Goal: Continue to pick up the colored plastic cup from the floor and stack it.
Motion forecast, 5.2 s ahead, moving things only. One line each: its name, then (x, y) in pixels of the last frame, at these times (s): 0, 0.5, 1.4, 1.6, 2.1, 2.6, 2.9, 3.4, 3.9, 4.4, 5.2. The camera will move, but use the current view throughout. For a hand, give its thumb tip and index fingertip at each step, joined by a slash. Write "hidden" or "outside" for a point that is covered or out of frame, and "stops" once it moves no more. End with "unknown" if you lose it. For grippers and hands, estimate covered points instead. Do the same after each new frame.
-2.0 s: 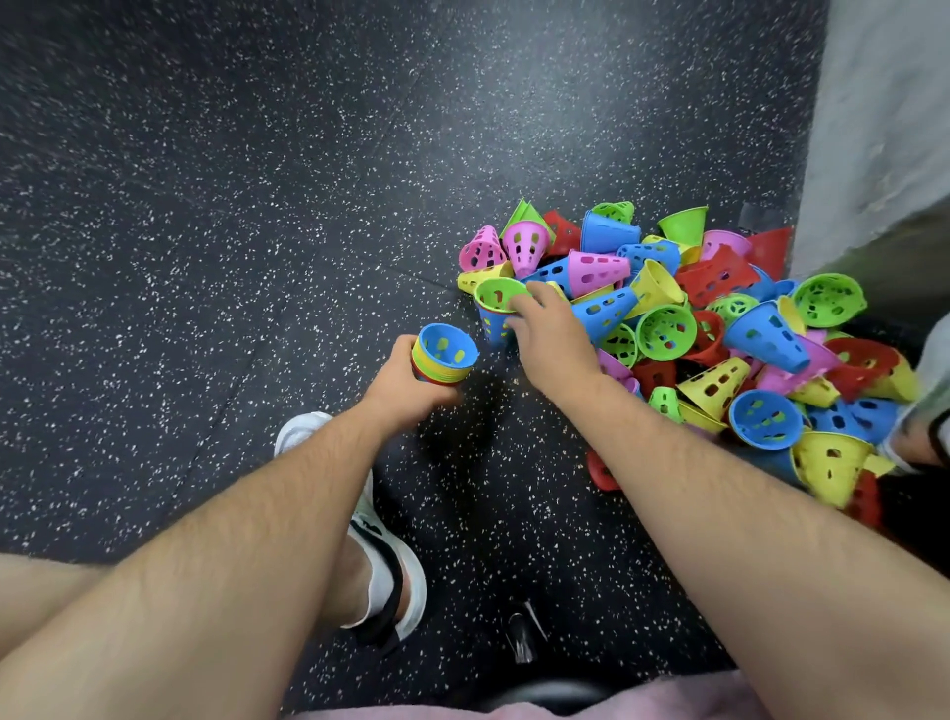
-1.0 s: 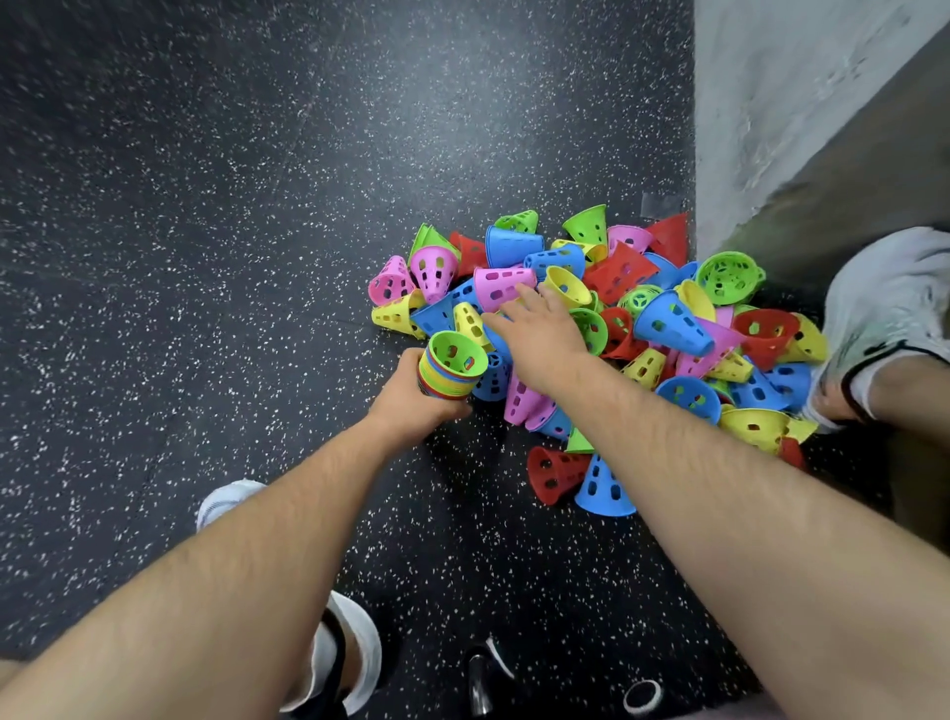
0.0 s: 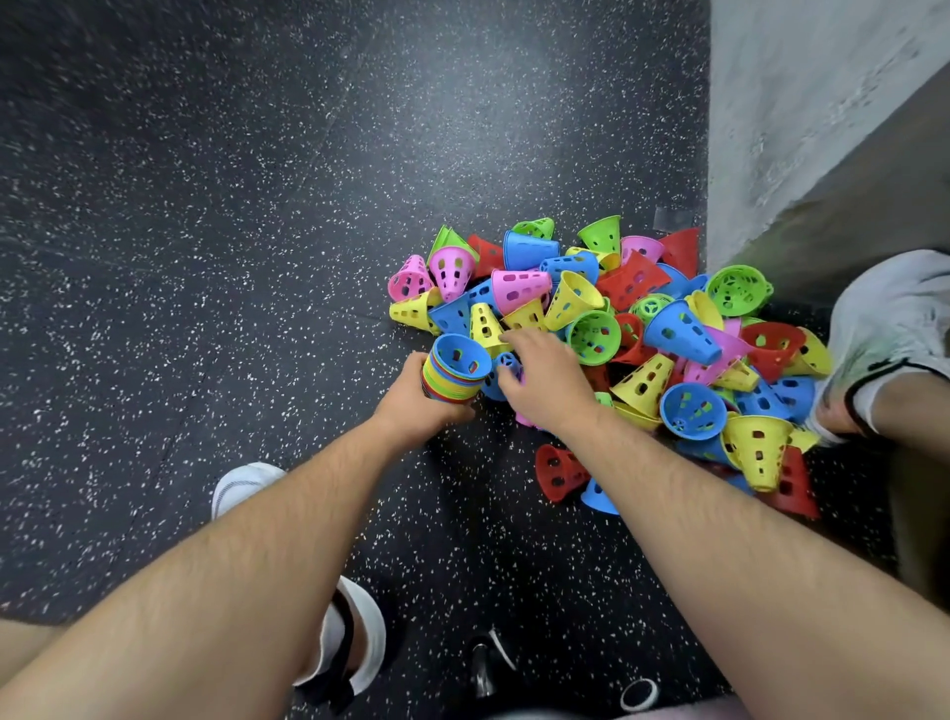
multicolored cup stack: (454, 371) (438, 374) (435, 383) (412, 376) (401, 371) (401, 343) (392, 337) (387, 346) (408, 349) (344, 306) (353, 244)
blue perforated cup: (500, 376) (486, 381) (459, 338) (419, 359) (409, 354) hidden hidden hidden hidden hidden hidden
yellow perforated cup: (485, 325) (485, 325) (485, 325) (485, 325) (447, 346) (406, 325) (395, 320) (391, 329) hidden hidden hidden
yellow perforated cup: (416, 310) (416, 310) (416, 310) (416, 310) (416, 310) (416, 310) (416, 310) (435, 322) (417, 310) (356, 291) (367, 235)
pink perforated cup: (410, 279) (410, 279) (410, 279) (410, 279) (410, 279) (410, 279) (410, 279) (410, 279) (410, 279) (350, 250) (362, 151)
left hand: (472, 414)/(441, 373) (458, 416)/(427, 386) (457, 428)/(426, 391) (435, 421)/(400, 395) (423, 416)/(391, 390) (425, 382)/(389, 355) (418, 375)/(378, 345) (408, 386)/(371, 353) (433, 387)/(393, 360) (377, 341)/(337, 328) (380, 278)/(346, 261)
right hand: (501, 363)/(501, 336) (487, 392)/(501, 369) (459, 365)/(484, 327) (469, 355)/(478, 346) (470, 340)/(469, 342) (439, 308)/(437, 299) (418, 304)/(433, 295) (444, 319)/(451, 320) (445, 306)/(437, 304) (395, 277)/(357, 253) (385, 135)/(380, 136)

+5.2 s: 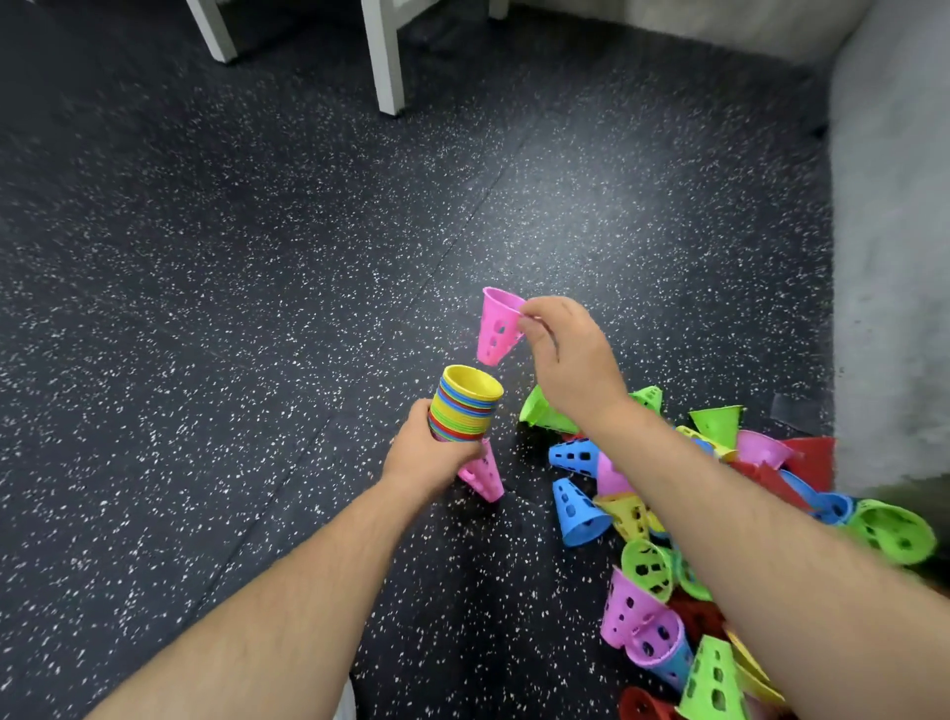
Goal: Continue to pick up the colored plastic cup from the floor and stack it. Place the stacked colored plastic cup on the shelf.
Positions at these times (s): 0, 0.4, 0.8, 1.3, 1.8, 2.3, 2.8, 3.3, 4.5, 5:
multicolored cup stack: (463, 404) (770, 323) hidden hidden hidden hidden hidden hidden hidden hidden
pink perforated cup: (499, 324) (854, 274) hidden hidden hidden hidden hidden hidden hidden hidden
pink perforated cup: (482, 472) (482, 472) (482, 472) (482, 472) (482, 472) (482, 472) (482, 472) (503, 452) (485, 471) (505, 456)
blue perforated cup: (579, 512) (579, 512) (579, 512) (579, 512) (579, 512) (579, 512) (579, 512) hidden (569, 479) (531, 440)
left hand: (485, 446)/(451, 418) (795, 399)/(743, 346) unknown
right hand: (530, 320)/(522, 316) (825, 352)/(839, 277) unknown

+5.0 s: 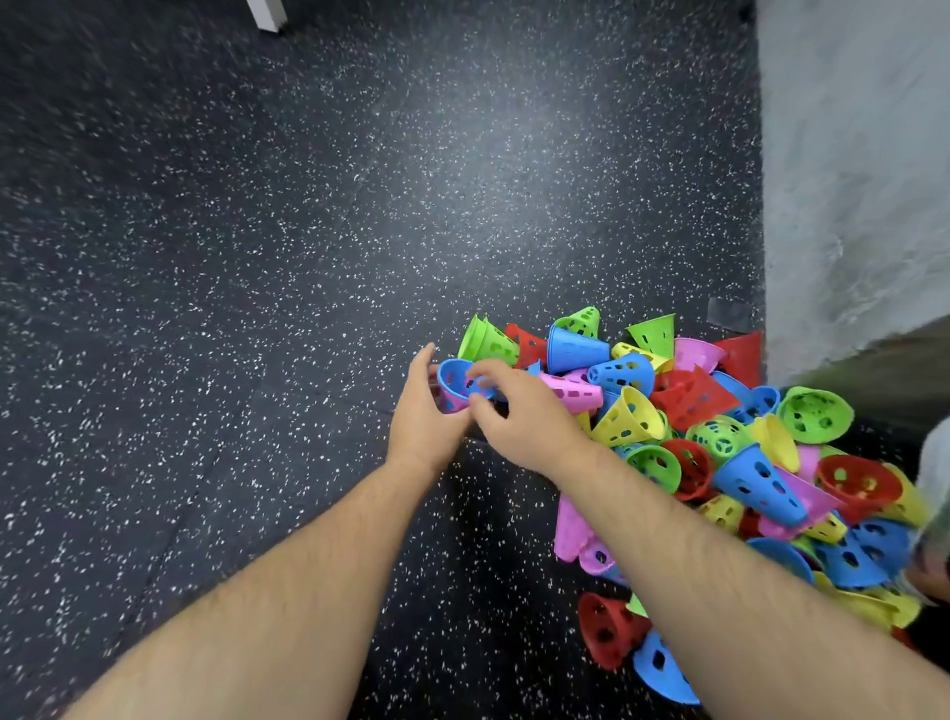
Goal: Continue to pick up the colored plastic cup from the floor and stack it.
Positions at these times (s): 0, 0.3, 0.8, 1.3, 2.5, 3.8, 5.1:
multicolored cup stack: hidden (448, 388) (450, 382) (480, 369) (494, 403) (471, 388) (521, 337)
green perforated cup: (487, 341) (487, 341) (484, 340) (480, 361) (494, 397) hidden hidden
pink perforated cup: (572, 393) (572, 393) (572, 393) hidden (557, 348) (465, 383) hidden
blue perforated cup: (518, 387) (518, 387) (518, 387) (518, 387) (518, 387) (491, 367) hidden
left hand: (482, 406)/(436, 348) (472, 404)/(441, 370) (484, 400)/(444, 365) (522, 393)/(481, 346) (527, 431)/(493, 386) (508, 412)/(472, 374) (551, 367)/(519, 327)
right hand: (478, 395)/(469, 377) (511, 355)/(466, 325) (500, 336)/(494, 331) (510, 374)/(504, 363) (562, 360)/(578, 362) (514, 378)/(511, 372) (585, 333)/(577, 320)

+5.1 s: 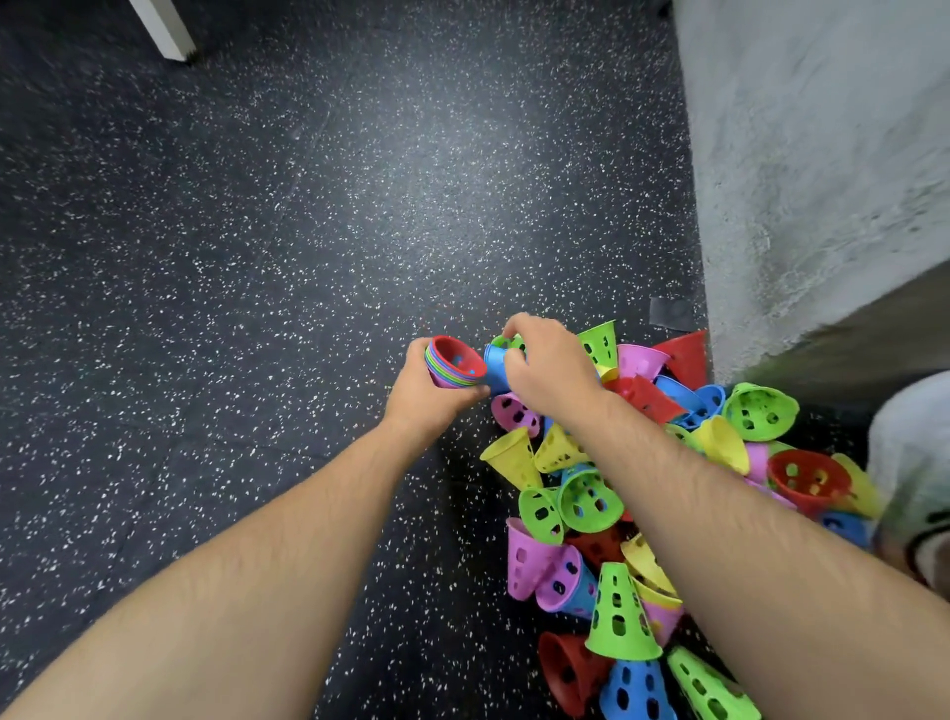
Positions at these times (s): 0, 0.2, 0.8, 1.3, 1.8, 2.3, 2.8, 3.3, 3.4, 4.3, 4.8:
multicolored cup stack: (453, 364) (475, 353) (490, 332) (481, 349) (477, 357) (523, 330) (550, 326) (572, 317) (577, 319) (597, 325) (598, 329)
red perforated cup: (459, 356) (484, 341) (503, 317) hidden hidden hidden hidden hidden hidden hidden hidden
green perforated cup: (508, 343) (508, 334) (546, 279) (494, 342) (485, 346) hidden hidden hidden hidden hidden hidden
blue plastic cup: (497, 368) (497, 368) (497, 368) (497, 368) (512, 333) (531, 321) (558, 318) hidden hidden hidden hidden
green perforated cup: (598, 343) (598, 343) (598, 343) (598, 343) (598, 343) (598, 343) (601, 315) (582, 310) (585, 312) hidden hidden
pink plastic cup: (641, 361) (641, 361) (641, 361) (641, 361) (641, 361) (641, 361) (641, 361) (641, 361) (634, 357) (610, 314) (612, 318)
red plastic cup: (684, 358) (684, 358) (684, 358) (684, 358) (684, 358) (684, 358) (684, 358) (675, 355) (673, 355) (657, 351) (668, 342)
left hand: (487, 392)/(450, 353) (509, 383)/(471, 343) (520, 361)/(485, 323) (523, 385)/(476, 341) (514, 389)/(473, 351) (555, 361)/(515, 324) (577, 357)/(544, 323) (599, 351)/(565, 311) (602, 353)/(569, 314) (617, 361)/(588, 320) (619, 367)/(591, 324)
right hand: (516, 354)/(508, 340) (519, 345)/(509, 343) (574, 304)/(565, 296) (550, 346)/(513, 326) (532, 337)/(529, 333) (577, 322)/(563, 306) (620, 306)/(615, 304) (642, 326)/(628, 304) (654, 352)/(632, 333) (688, 339)/(669, 306) (696, 320)/(700, 328)

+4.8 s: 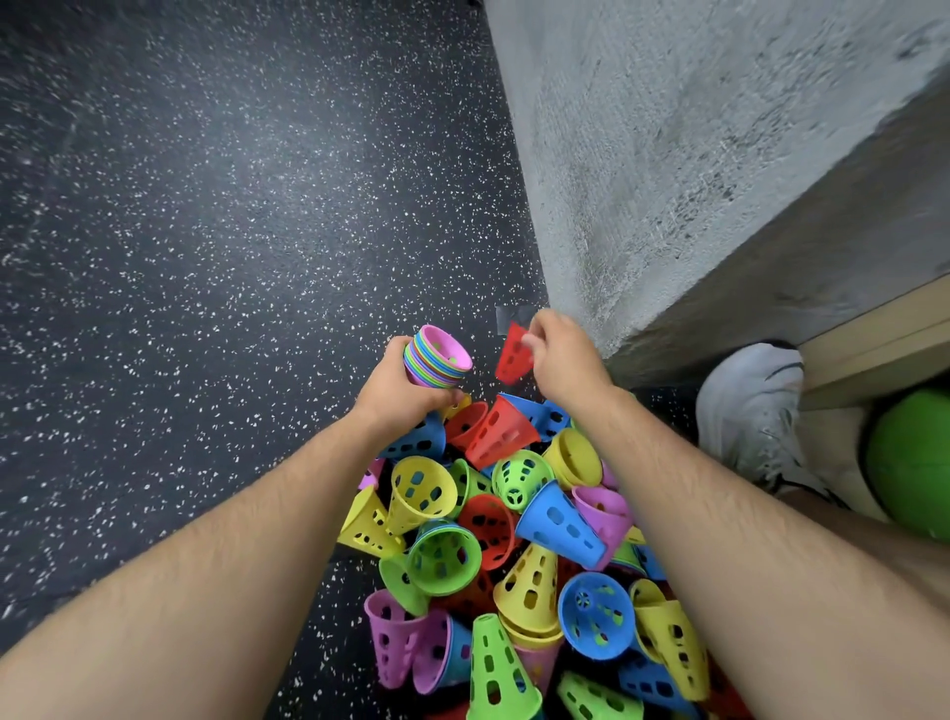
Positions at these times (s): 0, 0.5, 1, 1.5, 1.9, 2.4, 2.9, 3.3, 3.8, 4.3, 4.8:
multicolored cup stack: (435, 359) (386, 359) (357, 423) (309, 447) (274, 487) (281, 481) (327, 424) (362, 422) (340, 432) (338, 504) (316, 582)
red plastic cup: (515, 353) (397, 344) (372, 401) (325, 422) hidden hidden hidden hidden hidden hidden hidden
blue perforated cup: (419, 438) (419, 438) (420, 416) (361, 374) (300, 452) (304, 449) hidden hidden hidden hidden hidden
pink perforated cup: (370, 474) (370, 474) (370, 474) (370, 474) (350, 475) (360, 402) (346, 397) (379, 397) (359, 406) hidden hidden
yellow perforated cup: (457, 404) (457, 404) (457, 404) (457, 404) (457, 404) (457, 404) (457, 404) (430, 399) (400, 374) (355, 494) (330, 560)
left hand: (463, 398)/(428, 354) (420, 398)/(377, 359) (392, 466)/(347, 422) (351, 492)/(300, 446) (321, 529)/(265, 487) (320, 523)/(268, 485) (359, 472)/(312, 430) (393, 466)/(348, 417) (377, 478)/(329, 430) (373, 569)/(328, 499) (347, 642)/(295, 575)
right hand: (531, 334)/(535, 341) (435, 340)/(428, 326) (427, 424)/(446, 404) (390, 370)/(381, 369) (366, 470)/(329, 474) (398, 426)/(374, 400) (422, 414)/(409, 370) (426, 432)/(460, 385) (399, 393)/(434, 345) (294, 579)/(342, 457) (411, 512)/(416, 501)

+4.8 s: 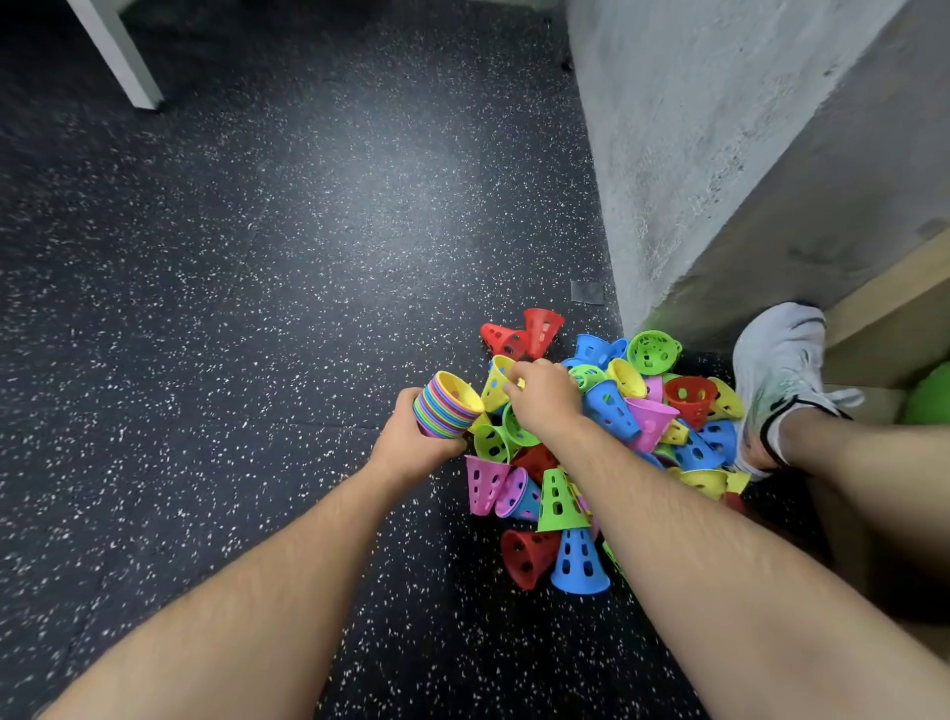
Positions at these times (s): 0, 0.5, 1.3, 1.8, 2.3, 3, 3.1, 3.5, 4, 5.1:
multicolored cup stack: (447, 407) (459, 398) (459, 411) (449, 414) (445, 407) (418, 407) (421, 404) (430, 386) (439, 387) (460, 344)
yellow perforated cup: (500, 382) (474, 357) (466, 397) (456, 400) hidden hidden hidden hidden hidden hidden
nested green and blue cups: (520, 426) (514, 415) (504, 397) (514, 380) (465, 370) (423, 394) (426, 391) hidden hidden hidden
yellow perforated cup: (468, 416) (468, 416) (468, 416) (468, 416) (468, 416) (453, 399) (460, 359) (433, 375) (442, 381) hidden
blue perforated cup: hidden hidden (479, 376) (479, 376) (479, 376) (479, 376) (479, 376) (482, 383) (485, 390) (465, 331)
red perforated cup: (505, 340) (505, 340) (505, 340) (505, 340) (505, 340) (505, 340) (505, 340) (505, 340) (505, 340) (484, 332)
left hand: (464, 446)/(433, 403) (484, 433)/(444, 395) (483, 449)/(450, 408) (470, 452)/(439, 411) (466, 440)/(435, 402) (438, 441)/(405, 406) (438, 439)/(412, 403) (457, 413)/(422, 385) (462, 416)/(430, 384) (482, 373)/(453, 345)
right hand: (508, 381)/(510, 380) (505, 371)/(498, 363) (541, 413)/(517, 387) (523, 398)/(524, 393) (486, 371)/(482, 361) (466, 388)/(462, 390) (481, 359)/(477, 359) (455, 368)/(444, 366) (493, 379)/(492, 371) (488, 335)/(492, 340)

